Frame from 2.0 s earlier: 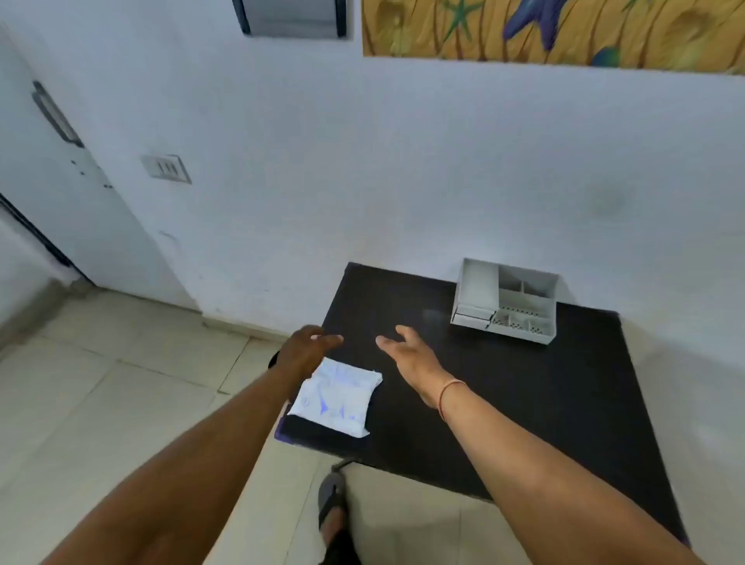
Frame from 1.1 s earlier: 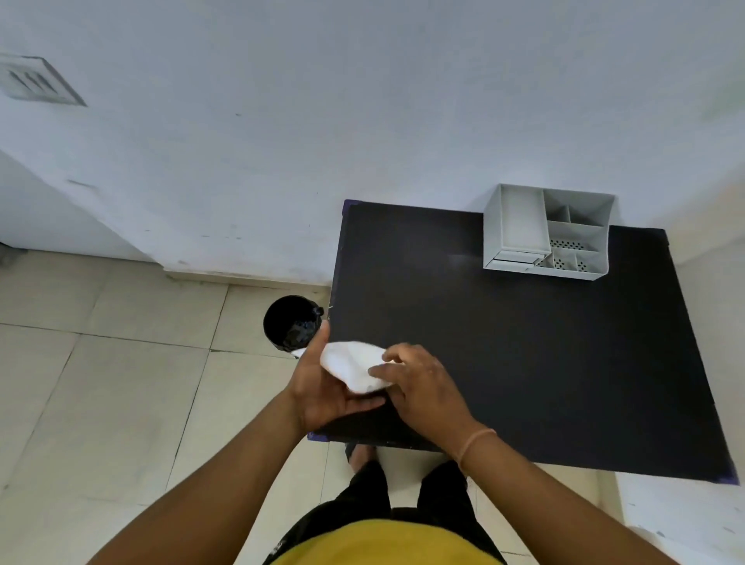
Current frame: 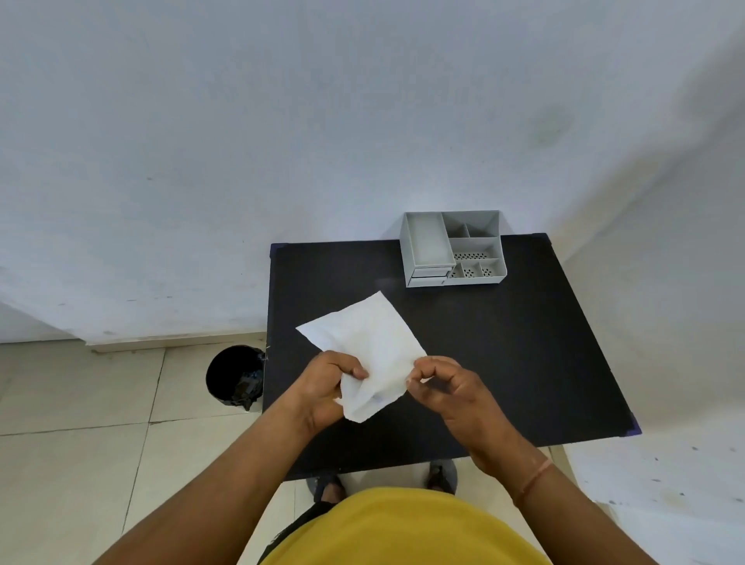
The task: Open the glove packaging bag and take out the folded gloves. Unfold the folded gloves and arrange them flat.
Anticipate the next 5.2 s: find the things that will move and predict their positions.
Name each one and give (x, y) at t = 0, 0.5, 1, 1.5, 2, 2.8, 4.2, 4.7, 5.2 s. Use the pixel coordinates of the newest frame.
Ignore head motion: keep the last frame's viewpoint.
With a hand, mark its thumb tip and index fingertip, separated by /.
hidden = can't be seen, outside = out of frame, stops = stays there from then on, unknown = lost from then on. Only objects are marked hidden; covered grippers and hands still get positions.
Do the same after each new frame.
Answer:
white paper glove packet with blue print: (368, 352) (427, 344) (497, 351) (486, 385) (441, 337) (365, 341) (342, 368) (348, 360) (348, 360)
folded translucent white gloves: hidden hidden hidden hidden hidden hidden (469, 330) (473, 311) (493, 347)
left hand: (369, 380)/(380, 344) (391, 319)/(412, 339) (506, 339)/(507, 296) (486, 358)/(488, 350) (419, 328)/(389, 283) (337, 339)/(337, 326) (306, 343)/(320, 355) (405, 347)/(421, 347) (487, 343)/(459, 321)
right hand: (411, 386)/(407, 385) (466, 349)/(463, 306) (495, 338)/(495, 298) (488, 347)/(479, 354) (456, 347)/(440, 316) (406, 342)/(390, 334) (492, 330)/(500, 318) (513, 323)/(499, 309) (543, 326)/(517, 323)

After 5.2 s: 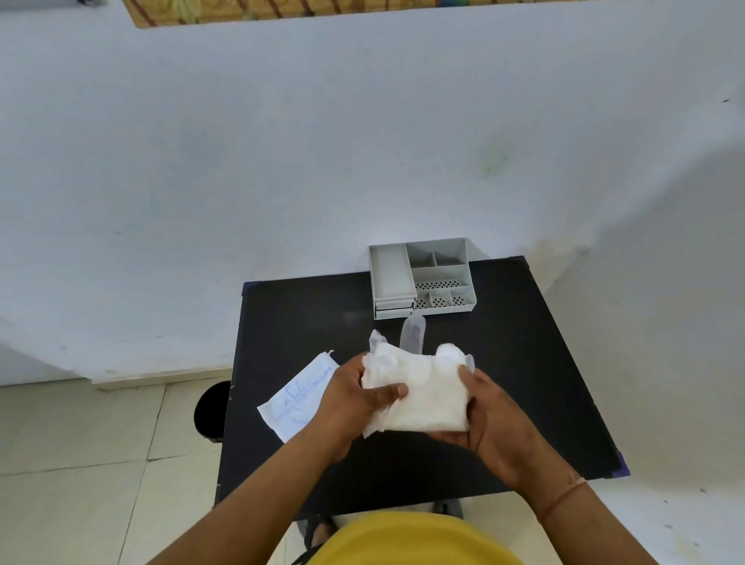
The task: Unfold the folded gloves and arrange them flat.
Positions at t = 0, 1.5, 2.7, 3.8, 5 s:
folded translucent white gloves: (417, 390) (460, 411) (456, 382) (422, 363) (429, 341)
left hand: (408, 387)/(388, 363) (438, 397)/(433, 355) (434, 363)/(440, 360) (406, 345)/(400, 334) (424, 345)/(417, 318)
right hand: (461, 368)/(444, 363) (481, 360)/(443, 380) (499, 333)/(460, 335) (424, 369)/(423, 326) (431, 335)/(424, 314)

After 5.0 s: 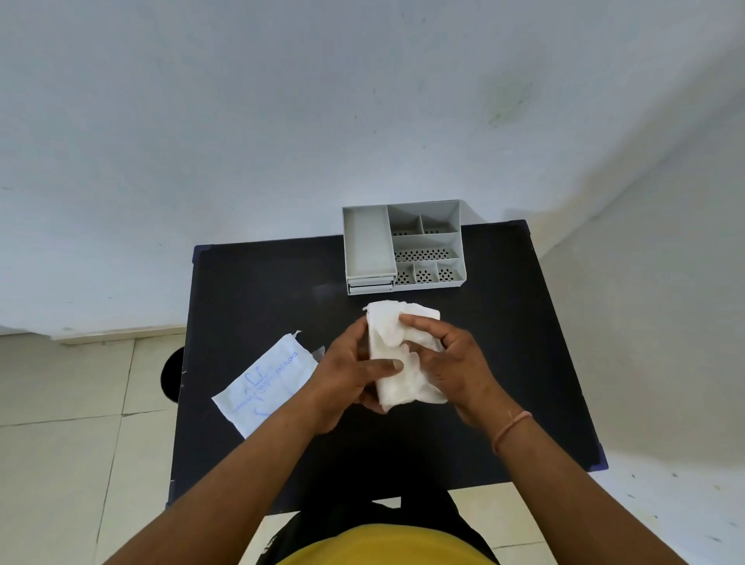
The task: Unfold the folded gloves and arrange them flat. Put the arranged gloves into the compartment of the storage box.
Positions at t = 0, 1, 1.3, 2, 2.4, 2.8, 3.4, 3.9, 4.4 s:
folded translucent white gloves: (404, 353) (422, 327) (423, 321) (408, 329) (393, 323) (377, 323) (375, 312) stops
small grey organizer drawer: (371, 282) (377, 280) (371, 297) (375, 305) stops
left hand: (396, 359)/(392, 321) (362, 284)/(366, 273) (364, 324)/(369, 318) (369, 342)/(377, 341) (349, 318)/(363, 335) (360, 308)/(357, 313) (366, 299)/(348, 301) (359, 309)/(356, 301) (354, 307)/(356, 286)
right hand: (407, 343)/(399, 319) (419, 333)/(424, 297) (422, 328)/(425, 294) (406, 334)/(408, 302) (393, 329)/(394, 297) (391, 316)/(387, 298) (392, 319)/(387, 302) (380, 319)/(371, 301) (377, 300)/(375, 288)

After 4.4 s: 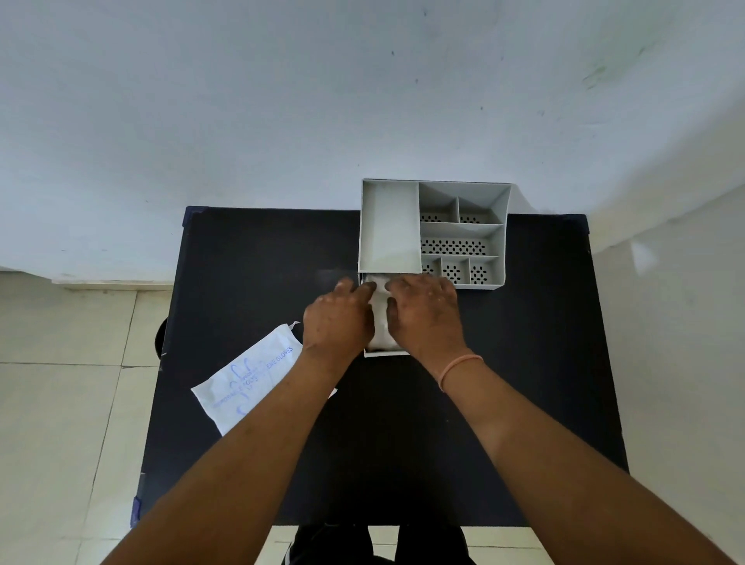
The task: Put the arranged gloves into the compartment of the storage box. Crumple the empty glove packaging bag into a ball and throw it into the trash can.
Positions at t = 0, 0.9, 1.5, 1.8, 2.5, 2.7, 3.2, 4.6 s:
white paper glove packet with blue print: (253, 382) (253, 382) (253, 382) (253, 382) (253, 382) (253, 382) (253, 382) (218, 394)
folded translucent white gloves: (382, 313) (388, 311) (389, 307) (385, 301) (386, 302) (386, 301) (392, 284) hidden
small grey organizer drawer: (387, 316) (387, 316) (390, 310) (388, 307) (388, 308) (388, 307) (391, 292) (387, 279)
left hand: (364, 306)/(368, 280) (384, 364)/(387, 325) (374, 345)/(383, 320) (372, 338)/(384, 319) (372, 344)/(379, 331) (372, 342)/(381, 329) (376, 309)/(379, 291) (268, 385)/(250, 361)
right hand: (392, 303)/(391, 285) (405, 329)/(410, 313) (407, 322)/(409, 302) (390, 307)/(404, 279) (381, 313)/(404, 282) (382, 308)/(404, 281) (406, 335)/(401, 287) (297, 365)/(316, 341)

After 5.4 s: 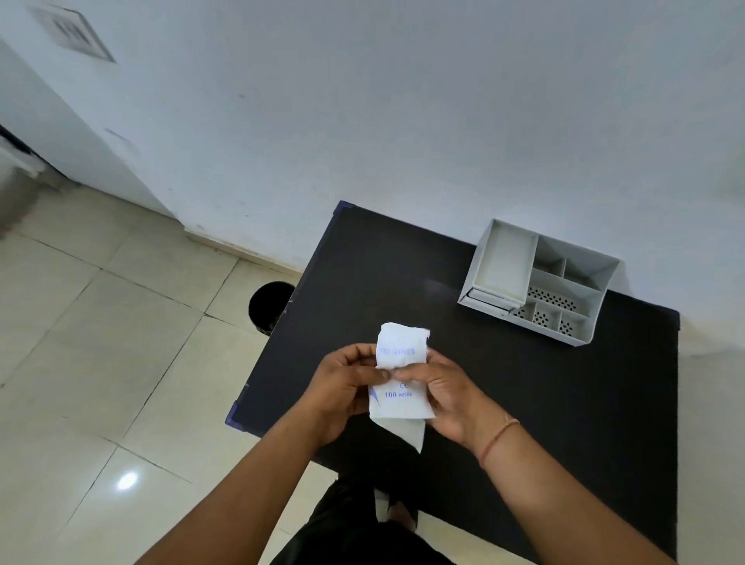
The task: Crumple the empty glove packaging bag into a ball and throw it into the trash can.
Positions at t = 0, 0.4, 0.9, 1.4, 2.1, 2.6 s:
white paper glove packet with blue print: (402, 380) (325, 420) (67, 439) outside (140, 220) (244, 275)
left hand: (386, 377)/(389, 356) (318, 395)/(317, 368) (160, 413)/(153, 383) (12, 337)/(29, 323) (152, 224)/(157, 238) (239, 275)/(235, 279)
right hand: (394, 379)/(385, 351) (388, 436)/(387, 402) (163, 385)/(167, 372) (5, 340)/(4, 325) (198, 258)/(204, 252) (261, 297)/(260, 289)

